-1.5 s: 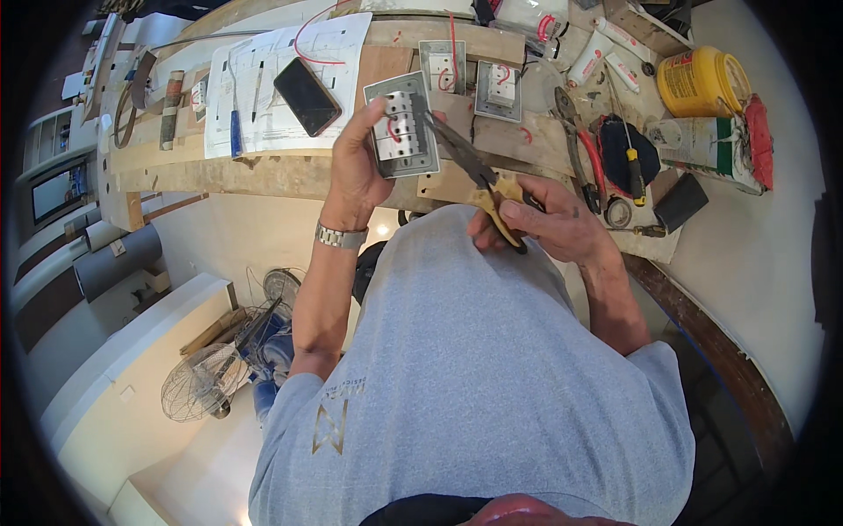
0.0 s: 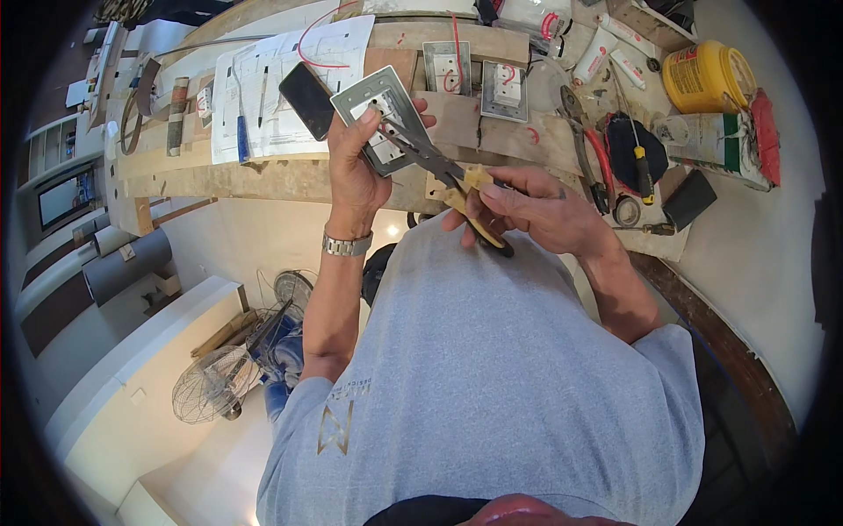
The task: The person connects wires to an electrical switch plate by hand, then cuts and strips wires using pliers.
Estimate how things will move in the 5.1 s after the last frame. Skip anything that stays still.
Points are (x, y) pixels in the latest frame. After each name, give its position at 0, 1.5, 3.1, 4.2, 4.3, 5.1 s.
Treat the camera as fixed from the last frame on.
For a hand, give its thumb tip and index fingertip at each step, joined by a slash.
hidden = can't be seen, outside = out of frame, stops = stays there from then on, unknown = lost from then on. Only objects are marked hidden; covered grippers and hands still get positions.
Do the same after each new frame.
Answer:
gray switch plate with white terminals: (382, 120) (398, 131) (441, 125) stops
yellow-handled long-nose pliers: (453, 180) (470, 168) (510, 175) (522, 156) (521, 155) (513, 152)
short red wire: hidden (411, 134) (453, 116) (428, 180) (426, 180) (414, 137)
left hand: (369, 110)/(391, 83) (422, 144)/(407, 102) (460, 127)/(460, 105) (435, 185)/(437, 177) (432, 188)/(435, 180) (411, 145)/(419, 138)
right hand: (484, 186)/(458, 208) (502, 160)/(503, 203) (511, 203)/(534, 203) (522, 179)/(519, 178) (523, 179)/(519, 178) (512, 178)/(511, 172)

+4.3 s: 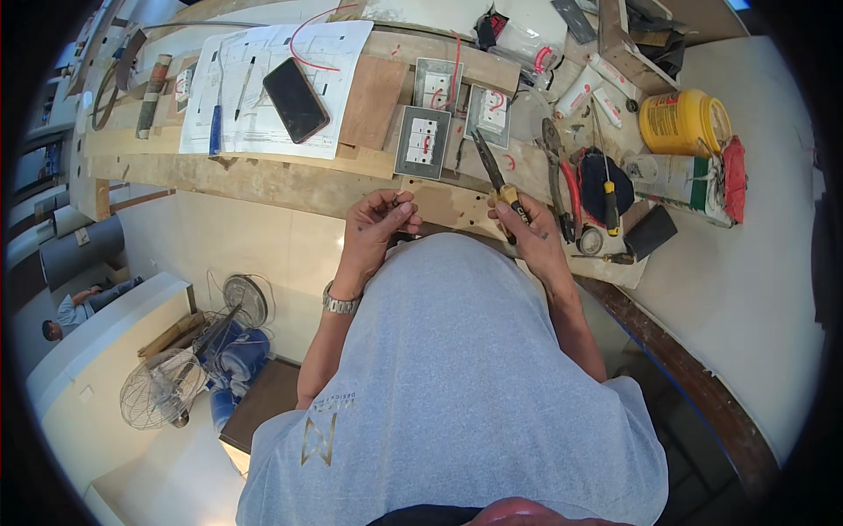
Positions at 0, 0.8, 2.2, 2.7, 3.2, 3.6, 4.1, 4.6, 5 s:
yellow-handled long-nose pliers: (498, 181) (486, 171) (532, 169) stops
short red wire: (402, 196) (397, 152) (413, 205) hidden hidden hidden (389, 209) (417, 217) (421, 221)
left hand: (408, 205)/(411, 197) (393, 159)/(401, 154) (412, 213)/(415, 206) (416, 229)/(417, 222) (410, 233)/(411, 227) (386, 224)/(390, 209) (380, 212)/(389, 205) (416, 219)/(417, 210) (421, 224)/(420, 217)
right hand: (498, 205)/(493, 203) (487, 203)/(485, 197) (555, 233)/(506, 213) outside outside (451, 199)/(450, 201) (475, 218)/(483, 223) (430, 221)/(434, 215) (429, 230)/(437, 224)

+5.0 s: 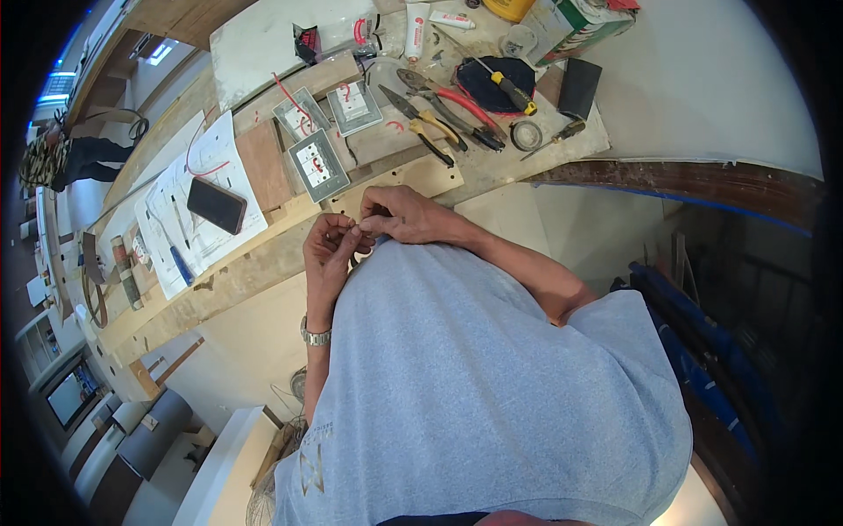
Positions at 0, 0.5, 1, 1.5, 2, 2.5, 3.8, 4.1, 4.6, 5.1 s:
yellow-handled long-nose pliers: (415, 118) (415, 118) (415, 118) (415, 118) (414, 119) (415, 118) (343, 167) stops
short red wire: (356, 225) (358, 222) (359, 224) (349, 221) (340, 217) (320, 193) (309, 163) (317, 162) (309, 162) (307, 167)
left hand: (356, 227)/(354, 223) (359, 226)/(354, 224) (357, 226)/(354, 222) (351, 223)/(348, 213) (336, 220)/(336, 211) (318, 201)/(319, 192) (314, 168)/(308, 165) (317, 167)/(318, 161) (315, 167)/(321, 166) (315, 176)/(317, 168)
right hand: (366, 227)/(373, 219) (367, 220)/(374, 212) (372, 223)/(376, 219) (383, 207)/(385, 200) (421, 157)/(428, 139) (430, 136)/(430, 141) (349, 199)/(369, 193) (349, 197)/(362, 174) (350, 190)/(354, 188) (351, 192)/(353, 184)

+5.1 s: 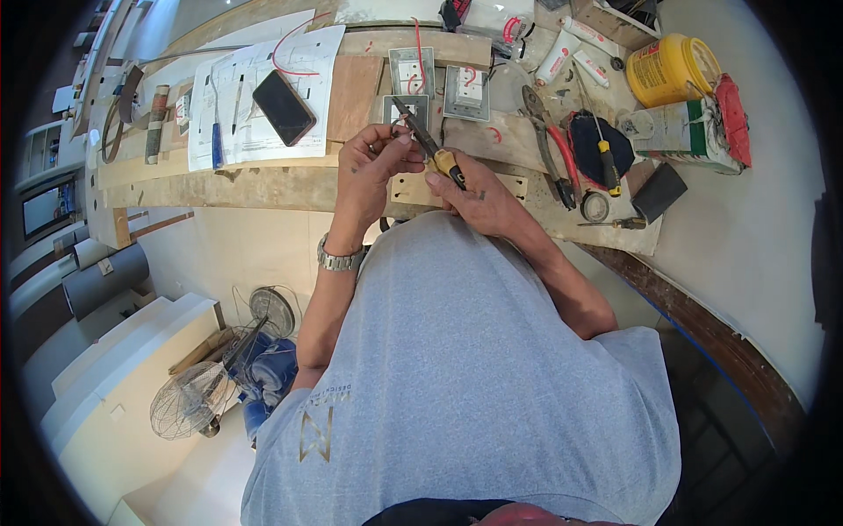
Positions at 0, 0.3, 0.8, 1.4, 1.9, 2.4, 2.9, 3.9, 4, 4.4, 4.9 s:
yellow-handled long-nose pliers: (433, 150) (435, 149) (435, 151) (443, 155) (441, 152) (442, 145) (445, 135) stops
short red wire: (399, 126) (400, 126) (403, 128) (419, 135) (414, 132) (414, 121) (415, 117) (418, 113) (420, 114) (423, 120) (424, 121)
left hand: (403, 139)/(407, 132) (407, 137)/(411, 136) (410, 138)/(413, 137) (419, 140)/(420, 140) (413, 135)/(411, 139) (414, 124)/(415, 134) (418, 120)/(415, 129) (413, 118)/(420, 127) stops
right hand: (429, 175)/(430, 165) (430, 175)/(425, 167) (429, 177)/(429, 165) (425, 181)/(429, 167) (427, 177)/(431, 169) (433, 178)/(436, 180) (444, 157)/(455, 151) (431, 158)/(431, 135) (431, 158)/(432, 134) (441, 157)/(446, 117) (442, 160)/(447, 108)

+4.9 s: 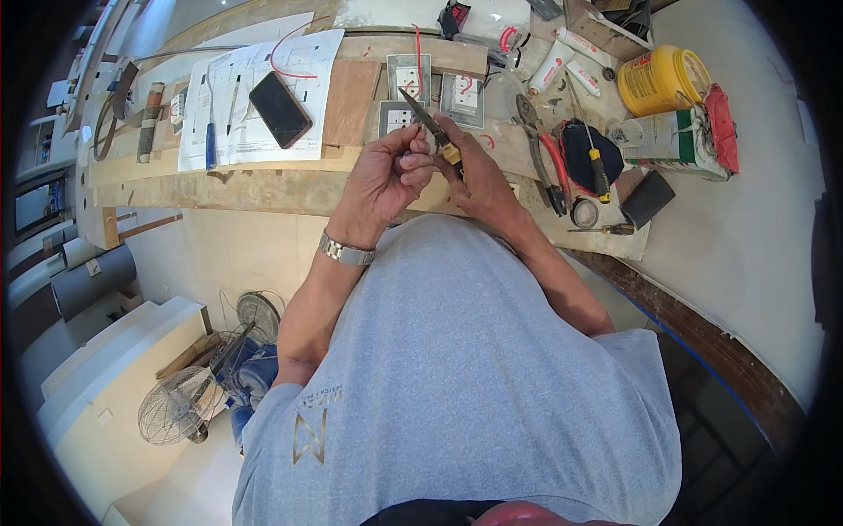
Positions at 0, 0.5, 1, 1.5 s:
yellow-handled long-nose pliers: (443, 141) (448, 150) (459, 139) (455, 107)
right hand: (437, 165)/(444, 115) (443, 169)/(436, 173) (447, 161)/(442, 156) (434, 140)/(439, 113)

